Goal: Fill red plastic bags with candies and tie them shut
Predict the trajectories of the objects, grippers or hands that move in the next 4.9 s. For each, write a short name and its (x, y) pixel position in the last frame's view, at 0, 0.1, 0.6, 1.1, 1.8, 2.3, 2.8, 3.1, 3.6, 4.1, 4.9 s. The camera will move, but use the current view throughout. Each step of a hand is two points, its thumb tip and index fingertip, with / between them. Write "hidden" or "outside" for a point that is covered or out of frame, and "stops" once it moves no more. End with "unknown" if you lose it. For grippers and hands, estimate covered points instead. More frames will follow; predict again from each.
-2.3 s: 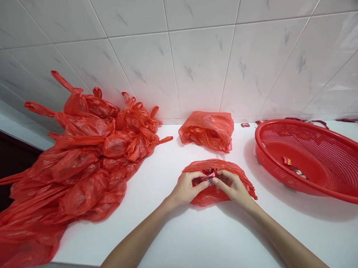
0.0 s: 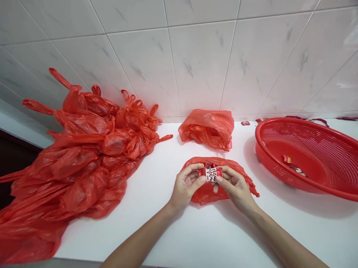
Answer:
red and white wrapped candy: (211, 174) (211, 174) (209, 183) (213, 177) (211, 179) (209, 179) (209, 177) stops
right hand: (215, 177)/(212, 174) (216, 177)/(213, 173) (212, 187)/(212, 182) (214, 178)/(214, 177) (216, 186)/(214, 179) (214, 189)/(216, 190) (215, 185)/(219, 198) (216, 179)/(219, 191) (217, 176)/(219, 188) (218, 176)/(219, 187) (217, 173)/(217, 164)

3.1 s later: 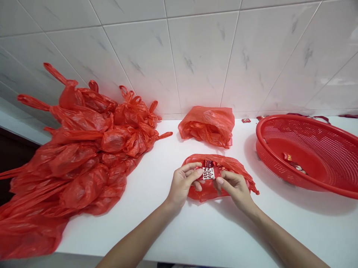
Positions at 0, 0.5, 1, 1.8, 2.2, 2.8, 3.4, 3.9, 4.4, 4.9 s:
red plastic bag: (216, 178) (216, 178) (216, 178) (216, 178) (215, 174) (223, 172) (227, 195) (230, 202) (229, 190) (239, 185)
left hand: (205, 170)/(203, 166) (205, 171)/(205, 170) (207, 172)/(206, 170) (202, 175)/(205, 168) (197, 179)/(201, 171) (182, 150)/(189, 141) (224, 127)/(226, 114) (233, 127)/(237, 125) (230, 126)/(235, 125) (256, 135)/(257, 122)
right hand: (216, 177)/(219, 188) (217, 174)/(219, 185) (218, 174)/(220, 184) (217, 171)/(217, 162) (230, 171)/(224, 163) (272, 138)/(268, 147) (258, 124)/(255, 132) (298, 126)/(255, 118) (245, 147)/(242, 152) (227, 152)/(242, 153)

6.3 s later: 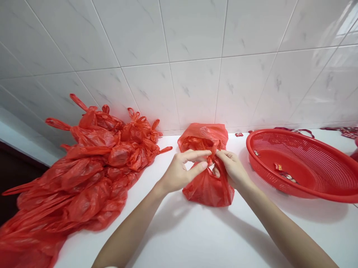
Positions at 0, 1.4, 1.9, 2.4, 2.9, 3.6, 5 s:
red plastic bag: (209, 185) (210, 185) (209, 182) (200, 173) (202, 185) (208, 197) (181, 155)
left hand: (207, 163)/(212, 153) (216, 157)/(220, 165) (212, 154)/(210, 156) (187, 148)/(182, 151) (202, 145)/(200, 141) (222, 173)/(221, 158) (168, 120)/(165, 125)
right hand: (212, 149)/(213, 161) (221, 155)/(210, 156) (227, 159)/(221, 161) (238, 181)/(234, 188) (221, 153)/(221, 153) (207, 156)/(209, 157) (230, 172)/(225, 155)

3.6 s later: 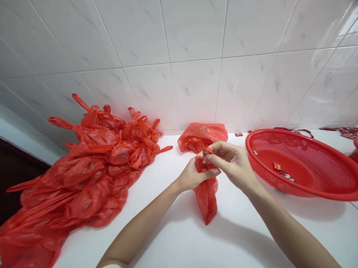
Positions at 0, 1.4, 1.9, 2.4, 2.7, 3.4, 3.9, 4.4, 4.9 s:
red plastic bag: (206, 194) (181, 153) (123, 118) (120, 117) stops
red plastic bag: hidden hidden hidden (206, 149) (208, 153) (203, 161) (206, 167) (213, 177) (215, 171)
left hand: (221, 170)/(220, 156) (169, 119)/(165, 123) (128, 93)/(116, 95) (196, 154)/(203, 145) (197, 153)/(202, 146) (191, 154)/(192, 154) (181, 155)/(182, 157) (194, 170)/(201, 171) (191, 160)/(189, 165)
right hand: (206, 154)/(208, 155) (228, 170)/(223, 154) (252, 170)/(249, 165) (247, 173)/(242, 174) (244, 172)/(240, 171) (220, 165)/(221, 152) (231, 171)/(226, 160) (226, 166)/(225, 163) (228, 172)/(223, 167)

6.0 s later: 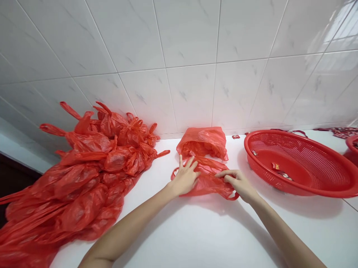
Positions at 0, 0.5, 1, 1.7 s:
red plastic bag: (207, 179) (207, 183) (211, 184) (212, 178)
left hand: (198, 176)/(200, 178) (196, 171)/(198, 167) (200, 174)/(202, 174) (182, 180)/(195, 171)
right hand: (223, 178)/(215, 179) (216, 192)/(210, 189) (218, 189)/(214, 188) (239, 186)/(231, 172)

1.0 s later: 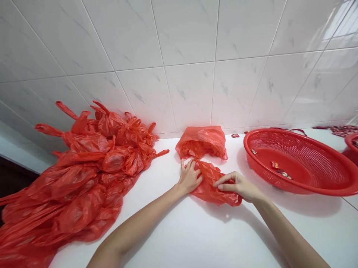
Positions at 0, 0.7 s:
left hand: (200, 174)/(202, 174) (181, 180)/(195, 170)
right hand: (218, 189)/(213, 188) (238, 185)/(230, 171)

